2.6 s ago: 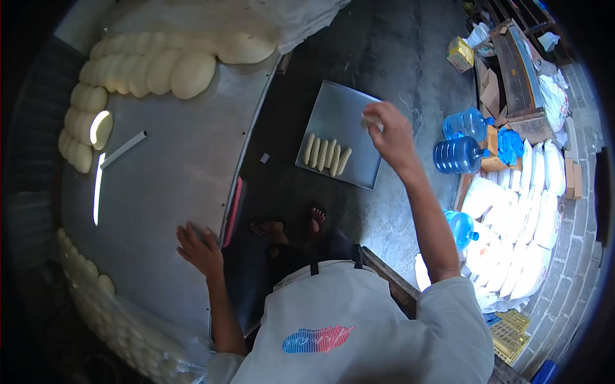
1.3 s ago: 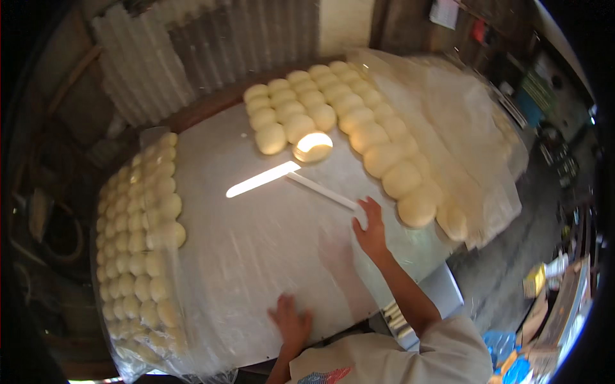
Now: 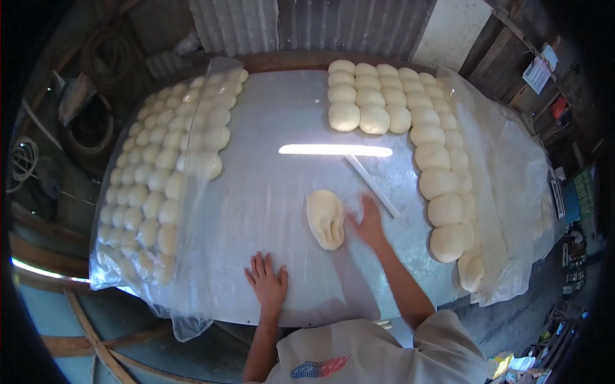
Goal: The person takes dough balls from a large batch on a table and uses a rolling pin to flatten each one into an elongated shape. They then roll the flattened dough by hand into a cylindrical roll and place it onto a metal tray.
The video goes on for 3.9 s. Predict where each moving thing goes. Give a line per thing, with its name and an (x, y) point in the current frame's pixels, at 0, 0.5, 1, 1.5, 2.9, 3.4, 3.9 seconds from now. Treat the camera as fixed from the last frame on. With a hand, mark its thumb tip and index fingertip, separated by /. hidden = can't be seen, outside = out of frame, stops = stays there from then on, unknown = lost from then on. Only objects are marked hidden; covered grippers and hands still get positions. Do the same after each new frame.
white rolling pin: (373, 186) (321, 221) (324, 191) (325, 167) (327, 260) (322, 301) (399, 224)
pale dough piece: (326, 219) (326, 217) (325, 205) (324, 198) (320, 217) (323, 228) (324, 225)
left hand: (282, 270)/(266, 257) (298, 223)/(279, 203) (303, 190)/(289, 171) (309, 166)/(297, 147) (319, 259)/(295, 238) (314, 326)/(299, 304) (298, 218)/(284, 202)
right hand: (345, 214)/(356, 196) (345, 228)/(346, 210) (338, 184)/(353, 158) (334, 168)/(340, 145) (335, 250)/(347, 224) (348, 306)/(352, 291) (402, 248)/(410, 238)

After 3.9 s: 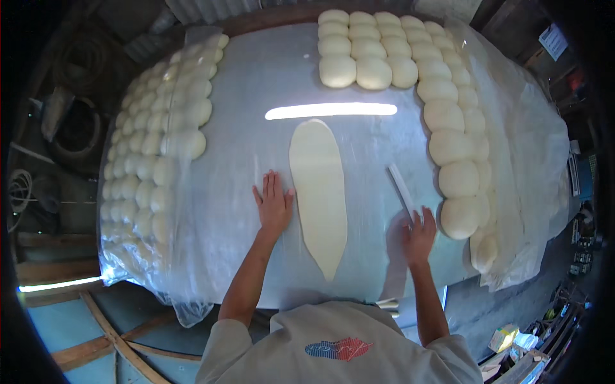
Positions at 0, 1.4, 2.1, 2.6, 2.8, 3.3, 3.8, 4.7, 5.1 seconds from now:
pale dough piece: (320, 197) (304, 132) (321, 183) (321, 188) (317, 188) (320, 186) (320, 186) (320, 186) (322, 191)
left hand: (290, 191)/(274, 174) (245, 68)/(242, 73) (307, 259)/(310, 247) (310, 281)/(305, 264) (304, 267)/(297, 248) (307, 283)/(296, 262) (294, 283)/(284, 268) (288, 173)/(286, 164) (302, 129)/(306, 125)
right hand: (408, 222)/(417, 211) (345, 52)/(340, 48) (337, 263)/(339, 246) (311, 262)/(317, 245) (313, 271)/(318, 253) (319, 274)/(328, 254) (316, 274)/(324, 253) (321, 146)/(325, 131) (330, 134)/(324, 128)

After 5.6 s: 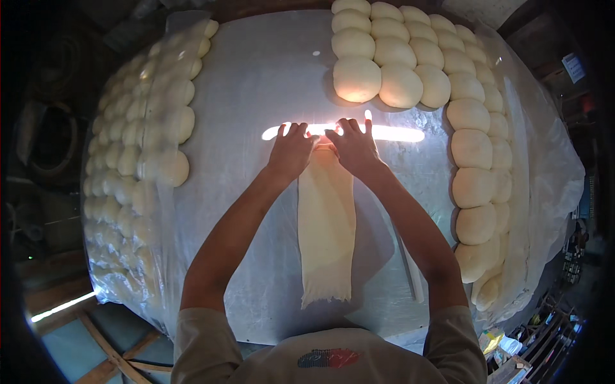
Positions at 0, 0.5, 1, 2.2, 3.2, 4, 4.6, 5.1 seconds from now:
pale dough piece: (327, 223) (325, 227) (326, 232) (328, 249) (328, 266) (325, 290) (320, 249) (323, 242)
left hand: (308, 142)/(312, 138) (305, 162)/(310, 156) (302, 194)/(308, 179) (328, 220)/(306, 183) (316, 286)/(302, 257) (313, 319)/(317, 293) (325, 292)/(323, 269) (325, 231)/(315, 197)
right hand: (335, 141)/(331, 131) (345, 163)/(336, 150) (347, 200)/(347, 182) (341, 223)/(356, 194) (347, 280)/(364, 253) (339, 318)/(341, 301) (335, 283)/(338, 263) (331, 234)/(335, 206)

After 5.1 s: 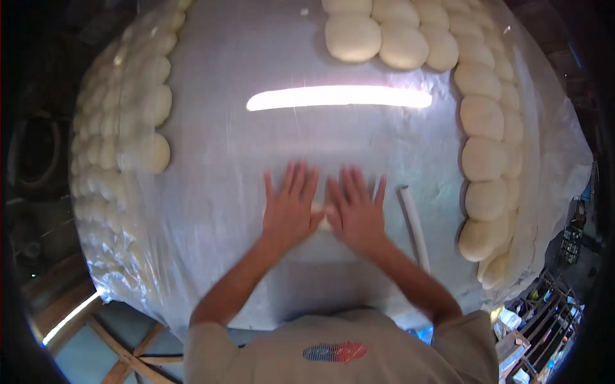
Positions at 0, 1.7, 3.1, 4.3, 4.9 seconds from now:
pale dough piece: (322, 217) (324, 239) (399, 311) hidden hidden
pale dough piece: (353, 38) (353, 38) (353, 38) (345, 15) (327, 174)
left hand: (324, 206)/(310, 169) (273, 311)/(246, 283) (322, 293)/(317, 271) (240, 270)/(217, 261) (242, 262)/(219, 252)
right hand: (330, 209)/(333, 178) (278, 268)/(263, 252) (343, 332)/(343, 327) (344, 14)/(343, 1) (382, 225)/(417, 204)

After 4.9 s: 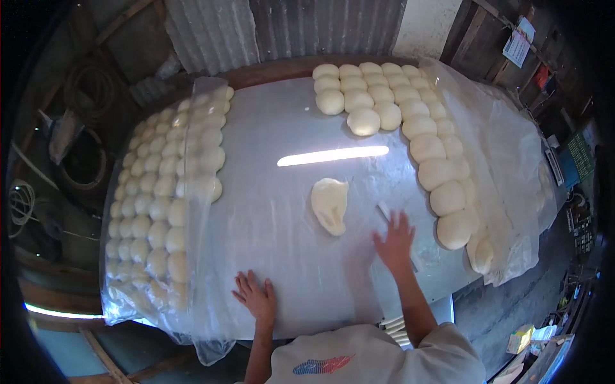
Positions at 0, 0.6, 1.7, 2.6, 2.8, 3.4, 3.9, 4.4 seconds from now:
white rolling pin: (399, 236) (327, 209) (331, 184) (319, 273) (319, 286) (396, 217) (410, 212) (410, 212)
pale dough piece: (330, 204) (326, 204) (328, 184) (326, 213) (329, 217) (327, 216) (327, 217) (329, 203)
left hand: (267, 282)/(248, 273) (310, 209)/(300, 194) (317, 182)/(304, 167) (310, 288)/(296, 265) (312, 307)/(297, 286) (298, 201)/(286, 187) (318, 167)/(316, 162) (308, 178)/(305, 175)
right hand: (373, 234)/(393, 214) (345, 209)/(350, 187) (345, 187)/(351, 163) (346, 276)/(355, 256) (349, 292)/(356, 273) (408, 244)/(417, 233) (333, 167)/(336, 159) (360, 182)/(358, 176)

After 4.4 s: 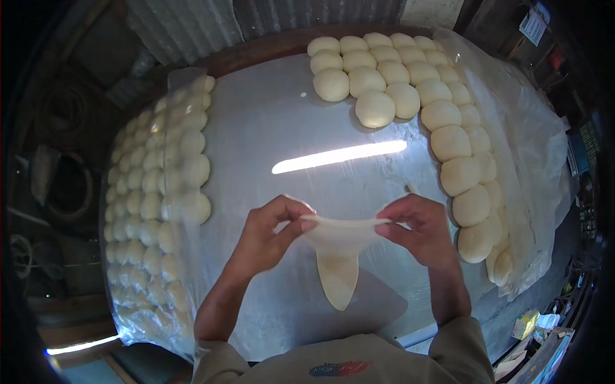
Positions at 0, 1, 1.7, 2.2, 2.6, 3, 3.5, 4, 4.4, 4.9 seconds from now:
pale dough piece: (338, 252) (328, 237) (333, 247) (332, 246) (334, 248) (333, 248) (333, 248) (333, 248) (330, 245) (331, 253)
left hand: (308, 221)/(305, 214) (321, 305)/(324, 297) (329, 333)/(324, 319) (333, 329)/(328, 314) (313, 341)/(306, 328) (314, 338)/(305, 326) (309, 340)/(304, 330) (305, 229)/(298, 217) (313, 185)/(312, 178) (309, 194)/(311, 185)
right hand: (379, 228)/(377, 218) (360, 296)/(352, 285) (332, 321)/(336, 304) (345, 327)/(349, 312) (325, 334)/(331, 317) (332, 341)/(334, 323) (337, 337)/(343, 317) (356, 329)/(351, 313) (327, 182)/(325, 169) (325, 185)/(323, 176)

